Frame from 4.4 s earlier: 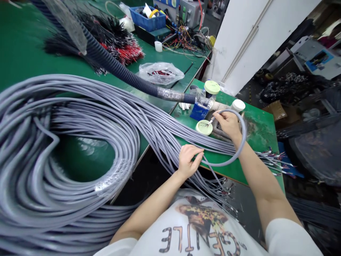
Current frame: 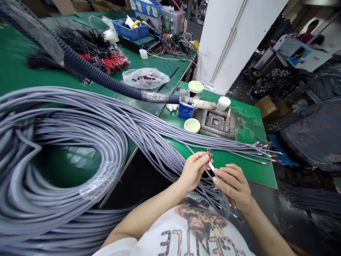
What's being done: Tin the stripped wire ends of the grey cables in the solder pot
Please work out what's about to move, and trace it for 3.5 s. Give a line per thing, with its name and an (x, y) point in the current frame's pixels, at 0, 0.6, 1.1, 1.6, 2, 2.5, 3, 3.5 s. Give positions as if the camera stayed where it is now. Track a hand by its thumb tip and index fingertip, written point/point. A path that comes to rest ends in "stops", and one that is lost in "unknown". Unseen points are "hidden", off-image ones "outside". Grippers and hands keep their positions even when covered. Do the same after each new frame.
grey cable with stripped wire ends: (217, 176) (217, 175) (236, 188) (242, 199) hidden hidden hidden hidden
grey cable with stripped wire ends: hidden hidden hidden hidden (250, 159) (253, 174) (233, 175) (232, 174)
left hand: (209, 156)/(211, 157) (211, 155)/(210, 159) (231, 170)/(230, 159) (254, 193)/(247, 197) (227, 154)/(227, 152) (229, 177)/(231, 176) (229, 162)/(228, 161) (234, 157)/(229, 156)
right hand: (219, 185)/(213, 181) (222, 185)/(216, 179) (231, 175)/(230, 183) (241, 202)/(241, 209) (246, 208)/(243, 217) (273, 172)/(264, 166) (237, 177)/(230, 181) (234, 176)/(227, 180)

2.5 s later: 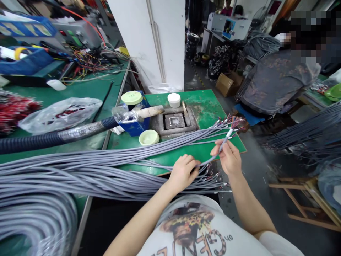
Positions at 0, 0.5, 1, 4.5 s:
grey cable with stripped wire ends: (218, 151) (201, 163) (197, 164) (199, 124)
left hand: (198, 166)/(201, 165) (182, 158)/(183, 156) (180, 152)/(180, 152) unknown
right hand: (226, 143)/(218, 141) (200, 165)/(196, 172) (196, 165)/(194, 172) (172, 117)/(177, 117)

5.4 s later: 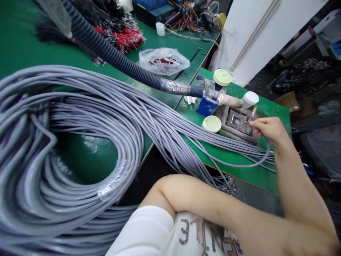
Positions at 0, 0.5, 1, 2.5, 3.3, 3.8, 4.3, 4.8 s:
grey cable with stripped wire ends: (268, 148) (275, 171) (282, 193) (287, 168) (252, 119) (264, 119) (276, 122) (269, 121)
right hand: (249, 124)/(251, 128) (276, 170)/(271, 178) (282, 187)/(280, 166) (257, 157)/(253, 147) (231, 110)/(227, 112) (243, 109)/(238, 111) (261, 113)/(257, 113) (257, 112)/(253, 114)

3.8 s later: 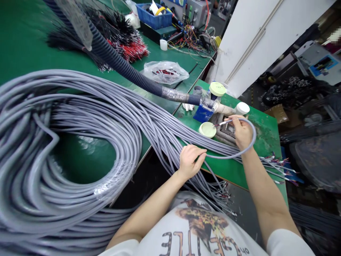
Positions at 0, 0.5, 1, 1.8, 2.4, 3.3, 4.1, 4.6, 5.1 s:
grey cable with stripped wire ends: (251, 126) (263, 129) (257, 128) (225, 190) (223, 191) (226, 191) hidden hidden hidden
grey cable with stripped wire ends: hidden hidden hidden (260, 175) (260, 175) (260, 175) (260, 175) (260, 179) (274, 194)
left hand: (205, 155)/(207, 153) (204, 156)/(206, 153) (205, 156)/(206, 153) (223, 167)/(225, 171) (221, 171)/(225, 177) (223, 172)/(227, 180) (243, 171)/(244, 165) (252, 176)/(251, 175) (251, 173)/(251, 165)
right hand: (235, 117)/(230, 118) (251, 121)/(247, 121) (247, 120)/(244, 122) (225, 194)/(216, 191) (226, 200)/(216, 198) (229, 202)/(220, 197) (244, 229)/(239, 214) (272, 188)/(260, 178) (311, 205)/(306, 196)

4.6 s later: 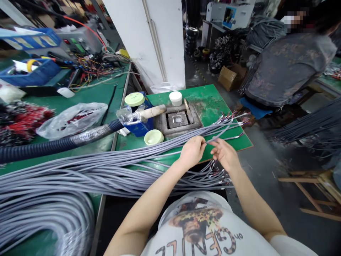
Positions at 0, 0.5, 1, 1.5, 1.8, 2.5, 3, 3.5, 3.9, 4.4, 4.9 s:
grey cable with stripped wire ends: (218, 140) (235, 143) (246, 165) (223, 169) (218, 169) (217, 164) (204, 146) (198, 154) (195, 152) (201, 146) (205, 144)
left hand: (205, 145)/(205, 145) (205, 143)/(205, 135) (211, 135)/(207, 127) (212, 151)/(213, 151) (204, 159)/(204, 156) (198, 154)/(197, 155) (181, 149)/(182, 149) (159, 161)/(161, 159) (164, 164)/(166, 160) stops
right hand: (221, 142)/(214, 141) (248, 133)/(246, 129) (245, 162)/(245, 151) (224, 171)/(216, 163) (217, 172)/(207, 165) (203, 163)/(203, 148) (186, 148)/(181, 148) (154, 131)/(157, 133) (155, 131)/(158, 132) (173, 114)/(176, 115) (181, 114)/(183, 114)

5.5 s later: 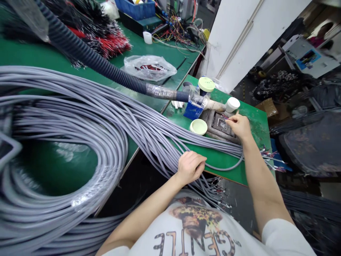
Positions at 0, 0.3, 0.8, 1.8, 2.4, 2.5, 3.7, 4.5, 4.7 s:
grey cable with stripped wire ends: (237, 164) (228, 166) (229, 165) (234, 164) (247, 173) (250, 177) (248, 178) (240, 183) (239, 185)
left hand: (202, 162)/(206, 160) (203, 162)/(207, 160) (203, 162)/(207, 161) (203, 162)/(207, 160) (210, 158)/(212, 156) (221, 158)/(220, 150) (242, 166)/(244, 165) (233, 166)/(233, 166) (232, 166)/(233, 164)
right hand: (226, 120)/(226, 122) (207, 121)/(207, 123) (210, 120)/(210, 122) (227, 122)/(227, 123) (237, 136)/(237, 139) (238, 144)/(238, 147) (244, 163)/(247, 155) (232, 158)/(234, 157) (235, 158)/(233, 161)

